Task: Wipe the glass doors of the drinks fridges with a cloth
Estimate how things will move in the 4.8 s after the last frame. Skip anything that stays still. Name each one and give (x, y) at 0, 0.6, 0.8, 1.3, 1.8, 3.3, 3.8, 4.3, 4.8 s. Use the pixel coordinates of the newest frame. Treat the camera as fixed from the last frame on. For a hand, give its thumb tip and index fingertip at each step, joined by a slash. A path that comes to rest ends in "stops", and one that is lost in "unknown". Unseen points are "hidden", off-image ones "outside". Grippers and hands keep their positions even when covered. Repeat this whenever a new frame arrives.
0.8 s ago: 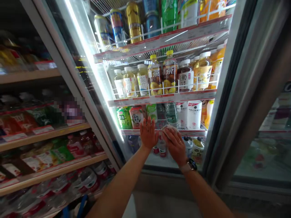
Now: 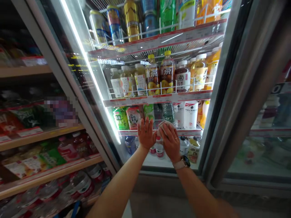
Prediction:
small pale wiping cloth: (165, 128) (159, 128) (163, 128) (185, 126) (197, 128) (147, 133) (161, 123) (126, 128) (125, 135)
left hand: (155, 131)/(151, 120) (154, 130)/(151, 121) (155, 131)/(151, 121) (156, 131)/(151, 120) (156, 131)/(151, 120) (128, 133)/(121, 123) (123, 134)/(114, 125) stops
right hand: (165, 136)/(160, 128) (158, 135)/(154, 128) (162, 134)/(158, 128) (182, 134)/(180, 123) (194, 133)/(194, 123) (147, 141)/(140, 135) (158, 131)/(155, 121) (131, 134)/(121, 133) (128, 142)/(119, 140)

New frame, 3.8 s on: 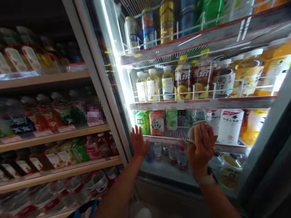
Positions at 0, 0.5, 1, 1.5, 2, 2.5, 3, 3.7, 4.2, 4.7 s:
small pale wiping cloth: (198, 133) (153, 134) (150, 141) (145, 118) (161, 140) (179, 154) (184, 158) (185, 150) (240, 149) (212, 147)
left hand: (147, 139)/(139, 128) (148, 140)/(141, 129) (146, 140)/(141, 130) (146, 139)/(141, 130) (145, 139)/(140, 130) (147, 139)/(140, 130) (177, 145)/(175, 134) stops
right hand: (193, 142)/(192, 130) (158, 141)/(147, 138) (154, 149)/(144, 146) (152, 125)/(139, 120) (167, 146)/(156, 143) (182, 158)/(171, 155) (191, 162)/(181, 157) (186, 156)/(180, 148) (230, 156)/(243, 145) (209, 154)/(206, 145)

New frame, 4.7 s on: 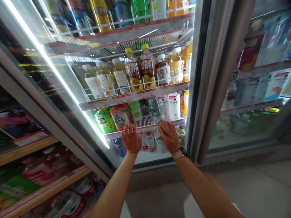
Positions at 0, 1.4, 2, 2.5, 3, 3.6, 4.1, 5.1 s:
small pale wiping cloth: (162, 127) (149, 133) (191, 124) (143, 136) (183, 123) (155, 128) (166, 123) (156, 129)
right hand: (162, 133)/(158, 127) (150, 139)/(145, 131) (186, 129)/(189, 118) (145, 143)/(136, 138) (181, 131)/(183, 119) (156, 136)/(151, 130) (164, 132)/(162, 122) (156, 137)/(152, 130)

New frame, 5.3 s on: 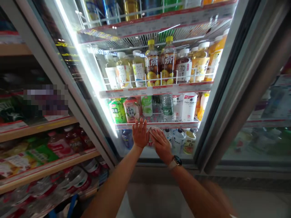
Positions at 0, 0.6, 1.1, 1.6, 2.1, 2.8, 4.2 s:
small pale wiping cloth: (155, 134) (178, 122) (151, 136) (134, 132) (124, 130) (119, 116) (196, 44)
left hand: (148, 130)/(145, 121) (148, 131)/(145, 122) (119, 122)/(110, 111) (117, 122)/(108, 112) (118, 122)/(111, 112) (116, 122)/(108, 113) (139, 88)/(129, 69)
right hand: (157, 140)/(150, 133) (177, 129)/(177, 120) (153, 143)/(145, 138) (138, 136)/(127, 134) (127, 133)/(117, 133) (123, 122)/(113, 120) (191, 65)/(187, 38)

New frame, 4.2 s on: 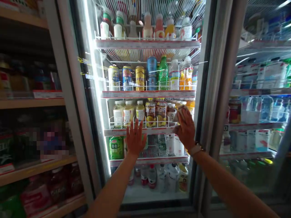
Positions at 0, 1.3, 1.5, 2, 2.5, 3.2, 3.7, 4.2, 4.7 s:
small pale wiping cloth: (182, 115) (157, 141) (147, 109) (125, 152) (118, 97) (118, 137) (117, 136) (118, 135) (118, 140)
left hand: (145, 133)/(141, 123) (146, 134)/(142, 124) (141, 137)/(141, 125) (114, 136)/(105, 125) (114, 136)/(105, 125) (79, 160)/(82, 146) (38, 146)/(41, 132) (41, 153)/(50, 140) (112, 141)/(109, 129)
right hand: (181, 124)/(177, 113) (159, 145)/(151, 143) (149, 115)/(140, 108) (128, 160)/(120, 158) (125, 107)/(107, 97) (126, 143)/(111, 142) (125, 142)/(111, 142) (125, 143)/(111, 141) (123, 145)/(112, 145)

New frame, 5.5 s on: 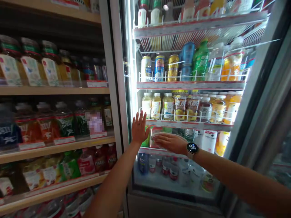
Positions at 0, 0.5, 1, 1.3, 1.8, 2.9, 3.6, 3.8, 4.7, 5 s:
small pale wiping cloth: (157, 139) (153, 112) (152, 121) (147, 105) (135, 115) (140, 123) (174, 131) (176, 139) (199, 15) (183, 40)
left hand: (150, 127)/(145, 114) (150, 127)/(145, 114) (147, 126)/(145, 114) (142, 125)/(136, 113) (133, 131)/(129, 121) (132, 127)/(134, 114) (166, 115)/(163, 101) (167, 114)/(163, 100) (175, 51)/(171, 26) (174, 50)/(170, 27)
right hand: (162, 143)/(152, 141) (158, 119)/(147, 113) (154, 128)/(146, 126) (150, 111)/(140, 106) (138, 120)/(129, 117) (140, 128)/(133, 126) (178, 136)/(168, 132) (181, 146)/(172, 143) (200, 35)/(198, 5) (188, 46)/(178, 37)

